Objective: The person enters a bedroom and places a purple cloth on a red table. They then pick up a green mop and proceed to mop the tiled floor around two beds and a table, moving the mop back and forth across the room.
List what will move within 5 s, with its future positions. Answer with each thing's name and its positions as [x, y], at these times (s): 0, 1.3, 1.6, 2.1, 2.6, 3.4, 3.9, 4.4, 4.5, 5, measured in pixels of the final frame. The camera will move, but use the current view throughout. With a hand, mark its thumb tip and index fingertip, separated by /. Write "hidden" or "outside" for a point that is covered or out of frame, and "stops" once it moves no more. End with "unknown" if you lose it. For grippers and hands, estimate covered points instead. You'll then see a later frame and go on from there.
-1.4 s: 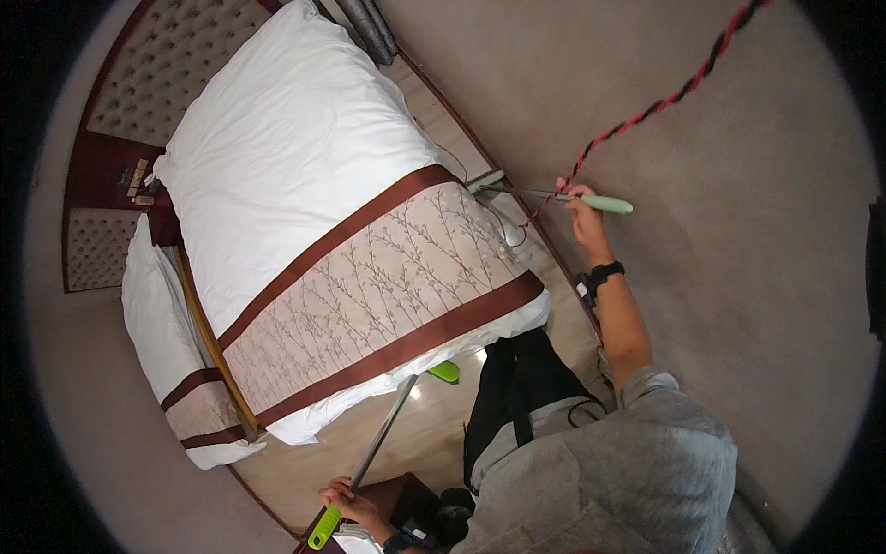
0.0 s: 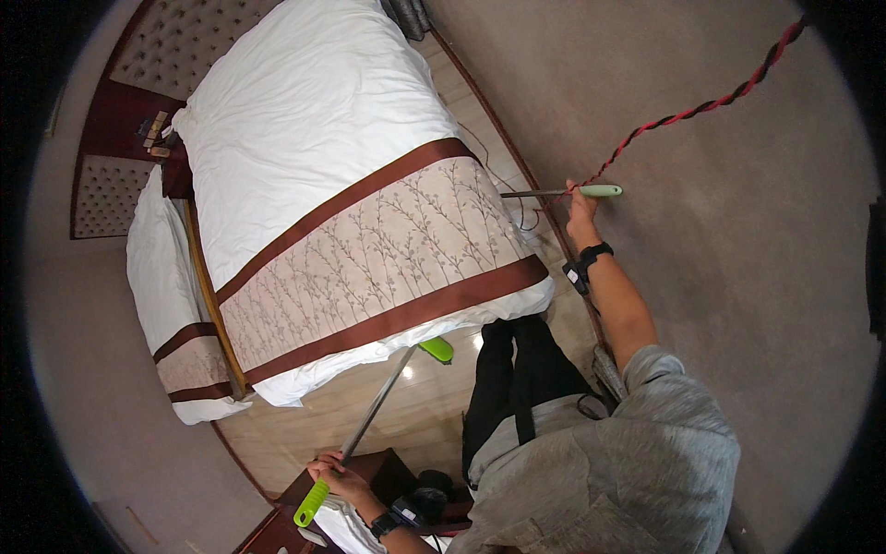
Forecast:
lime green broom with metal pole: [371, 413] [426, 425] [452, 489] [531, 524] [501, 449] [469, 385] [461, 413] [461, 523] [453, 531] [439, 511]
dustpan with pale green long handle: [551, 193] [564, 208] stops
left hand: [319, 465]/[329, 471] [447, 403]/[432, 405] [478, 448]/[460, 446] [512, 505]/[507, 505] [514, 403]/[512, 412] [486, 343]/[480, 348] [486, 368]/[482, 367] [500, 481]/[498, 478] [489, 488]/[488, 485] [480, 471]/[477, 469]
right hand: [569, 183]/[580, 185] [412, 488]/[418, 464] [421, 543]/[441, 537] outside [427, 506]/[444, 512] [385, 460]/[393, 460] [374, 486]/[384, 487] outside outside outside

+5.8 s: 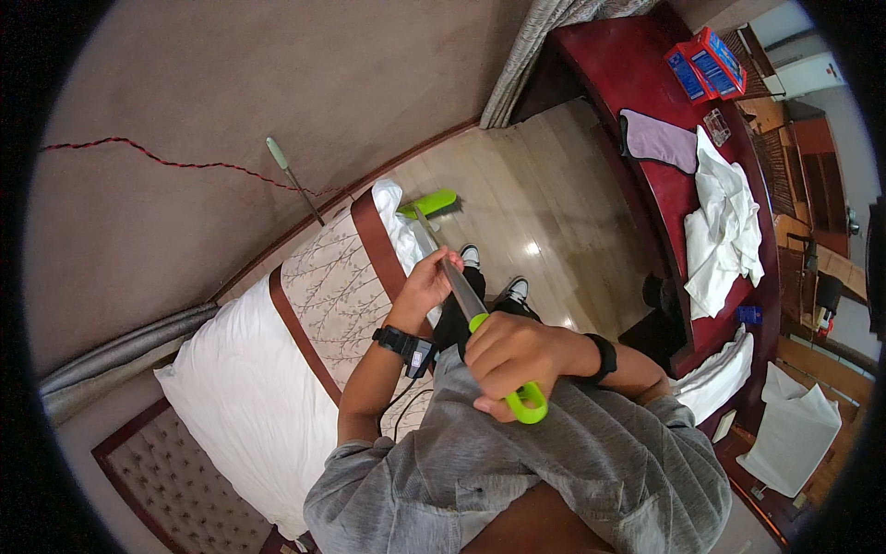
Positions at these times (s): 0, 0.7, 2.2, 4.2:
lime green broom with metal pole: [455, 284] [426, 270] [538, 289] [537, 342]
left hand: [446, 247]/[448, 251] [416, 233]/[420, 237] [544, 295]/[543, 303] [547, 350]/[547, 352]
right hand: [476, 398]/[515, 382] [459, 373]/[457, 360] [587, 401]/[593, 371] [587, 437]/[594, 419]

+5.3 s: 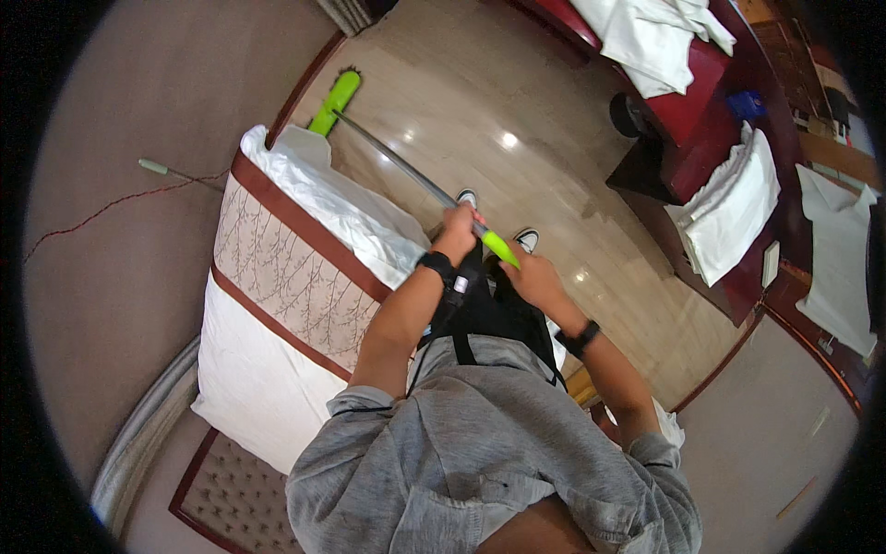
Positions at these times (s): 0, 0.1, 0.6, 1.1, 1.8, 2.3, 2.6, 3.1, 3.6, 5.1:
lime green broom with metal pole: [422, 181] [455, 195] [559, 252] [442, 129] [525, 203] [521, 203] [492, 135] [406, 161] [379, 253] [368, 15]
left hand: [470, 204]/[471, 210] [505, 224]/[507, 228] [555, 242]/[557, 246] [480, 159]/[485, 164] [525, 200]/[531, 202] [532, 215]/[531, 219] [535, 176]/[536, 184] [422, 229]/[420, 236] [386, 392]/[365, 385] [353, 70]/[348, 77]
right hand: [505, 266]/[512, 243] [549, 298]/[555, 274] [628, 362]/[633, 343] [512, 203]/[513, 186] [627, 353]/[634, 321] [596, 339]/[607, 322] [566, 241]/[573, 226] [473, 249]/[452, 230] [395, 317]/[390, 311] [395, 41]/[388, 40]

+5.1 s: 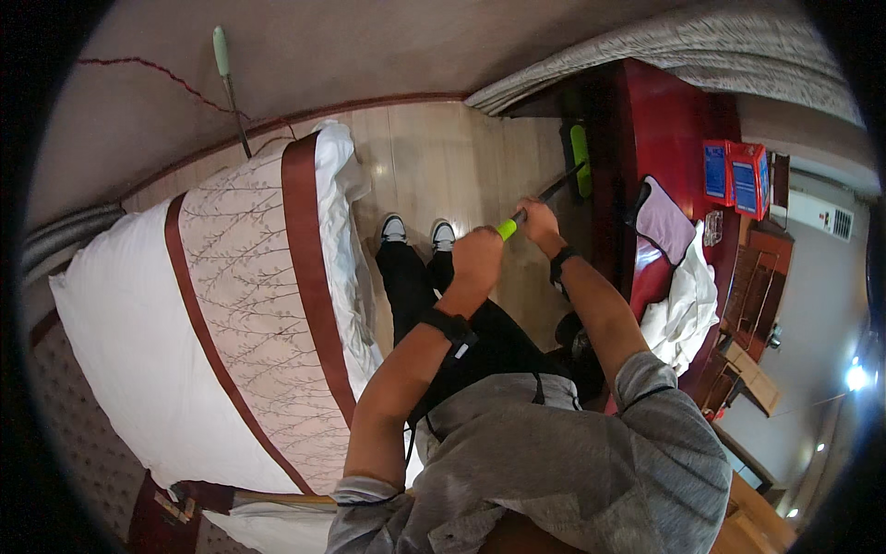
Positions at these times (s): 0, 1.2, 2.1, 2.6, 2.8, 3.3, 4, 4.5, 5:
lime green broom with metal pole: [543, 195] [528, 183] [456, 217] [519, 248] [477, 299] [500, 281] [411, 328] [466, 320] [536, 343]
left hand: [497, 246]/[485, 242] [473, 235]/[456, 230] [380, 269]/[359, 261] [461, 301]/[445, 294] [405, 395]/[387, 380] [442, 346]/[427, 332] [323, 420]/[314, 394] [402, 387]/[394, 362] [489, 392]/[476, 381]
right hand: [524, 220]/[520, 211] [505, 214]/[501, 205] [412, 249]/[417, 242] [484, 268]/[481, 262] [417, 333]/[432, 325] [451, 297]/[462, 294] [361, 362]/[369, 356] [425, 334]/[425, 327] [504, 347]/[507, 344]

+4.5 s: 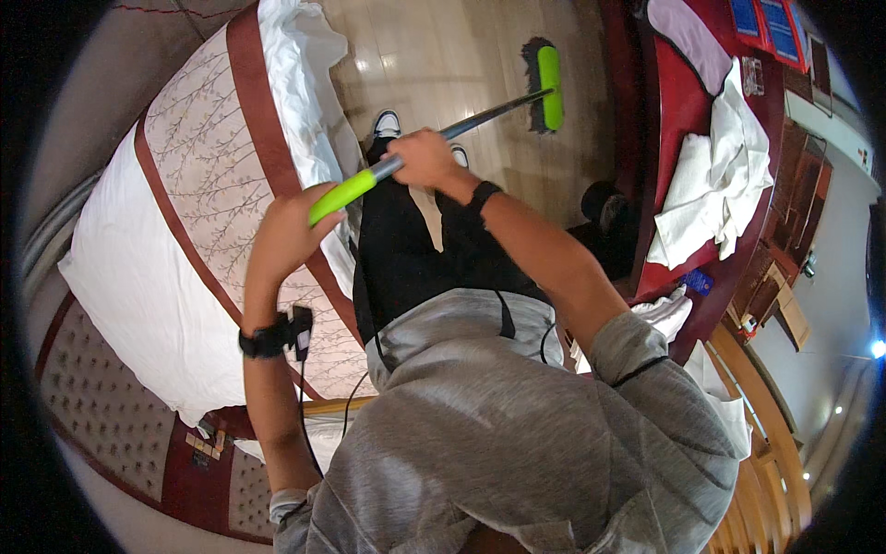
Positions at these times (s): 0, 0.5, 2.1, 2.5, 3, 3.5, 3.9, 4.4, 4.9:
lime green broom with metal pole: [440, 136] [546, 177] [515, 244] [572, 240] [434, 312] [411, 320] [395, 253] [408, 157] [401, 315]
left hand: [343, 217]/[335, 187] [482, 236]/[465, 223] [446, 343]/[442, 319] [509, 301]/[495, 286] [416, 418]/[407, 413] [425, 408]/[423, 401] [407, 363]/[405, 355] [424, 274]/[425, 281] [414, 434]/[406, 425]
right hand: [397, 168]/[397, 161] [508, 189]/[512, 186] [463, 270]/[461, 262] [527, 251]/[526, 248] [413, 358]/[415, 354] [420, 347]/[418, 344] [400, 296]/[396, 292] [409, 196]/[404, 193] [413, 371]/[411, 370]

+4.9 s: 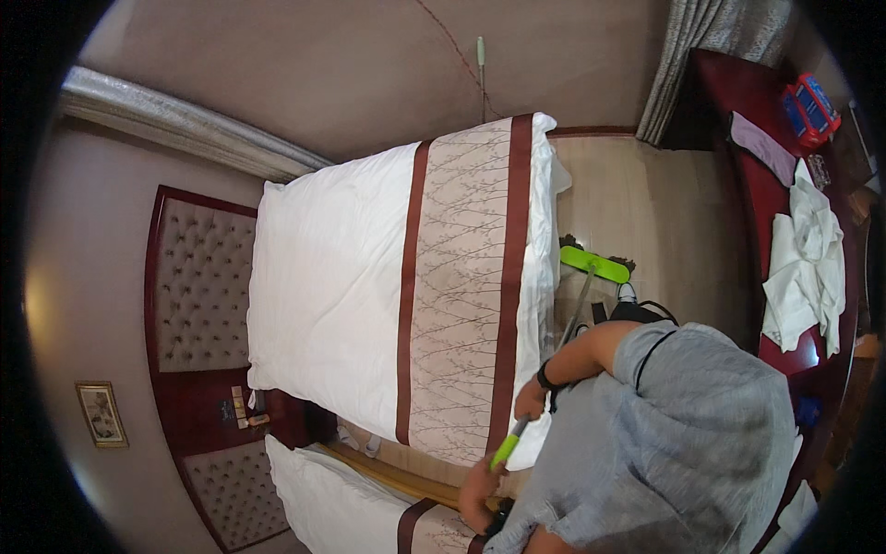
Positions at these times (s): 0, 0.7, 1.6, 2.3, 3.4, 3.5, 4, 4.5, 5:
lime green broom with metal pole: [562, 339] [596, 265] [642, 265] [581, 421] [674, 223] [669, 216] [650, 282] [635, 387] [634, 380]
left hand: [507, 458]/[502, 453] [561, 337]/[551, 330] [627, 325]/[625, 322] [543, 507]/[539, 500] [690, 277]/[680, 281] [684, 269]/[674, 273] [663, 351]/[660, 345] [616, 447]/[616, 443] [588, 457]/[594, 455]
right hand: [537, 415]/[536, 414] [577, 308]/[571, 305] [641, 342]/[640, 312] [565, 476]/[561, 475] [696, 291]/[684, 291] [689, 283]/[678, 286] [655, 406]/[651, 414] [589, 515]/[580, 520] [569, 496]/[558, 502]

